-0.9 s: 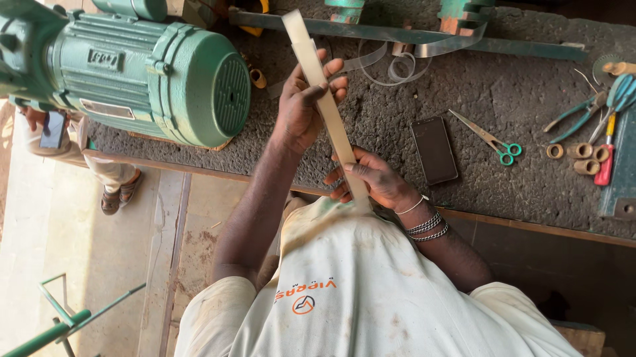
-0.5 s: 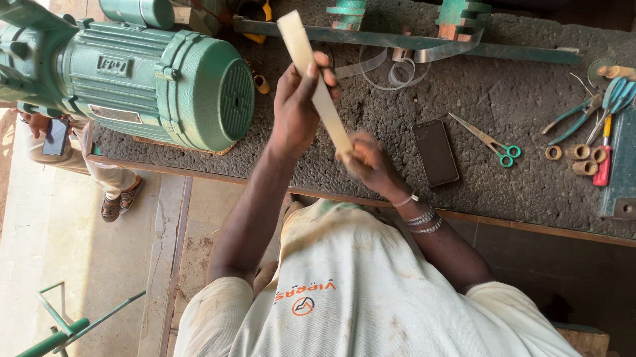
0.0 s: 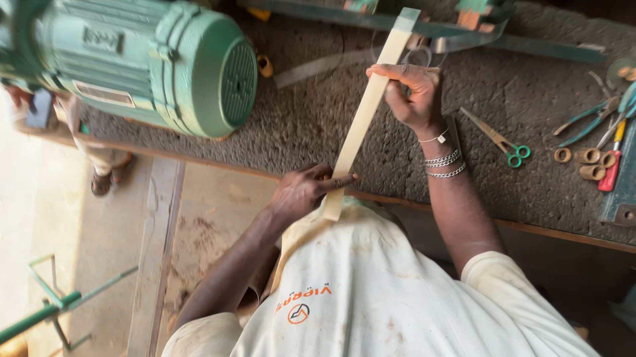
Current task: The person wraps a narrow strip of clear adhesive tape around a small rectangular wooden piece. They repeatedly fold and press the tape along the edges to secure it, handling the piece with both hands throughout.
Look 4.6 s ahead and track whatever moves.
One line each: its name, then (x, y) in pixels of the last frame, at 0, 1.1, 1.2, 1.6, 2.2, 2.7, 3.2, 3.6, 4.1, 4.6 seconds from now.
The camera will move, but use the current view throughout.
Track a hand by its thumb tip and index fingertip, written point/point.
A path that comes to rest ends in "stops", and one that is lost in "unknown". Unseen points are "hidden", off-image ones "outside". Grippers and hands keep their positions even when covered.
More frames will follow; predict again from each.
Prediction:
bundle of translucent cream strips: (368, 111) (350, 135) (350, 127) (349, 109) stops
single translucent strip: hidden hidden hidden hidden (368, 73) (358, 101) (358, 102) (357, 110) (308, 126) (357, 115)
left hand: (331, 193)/(358, 178) (294, 203)/(306, 190) (290, 201)/(303, 191) (342, 109)/(342, 99) (353, 77)/(351, 50) (363, 81)/(366, 76) (362, 74)/(364, 74) (358, 79)/(362, 76) (300, 86)/(312, 104) (358, 94)/(358, 87)
right hand: (390, 82)/(377, 71) (352, 136)/(385, 85) (349, 129)/(382, 77) (350, 108)/(378, 58) (362, 85)/(366, 83) (375, 81)/(376, 70) (373, 77)/(375, 69) (375, 83)/(377, 83) (350, 100)/(352, 85) (368, 92)/(371, 87)

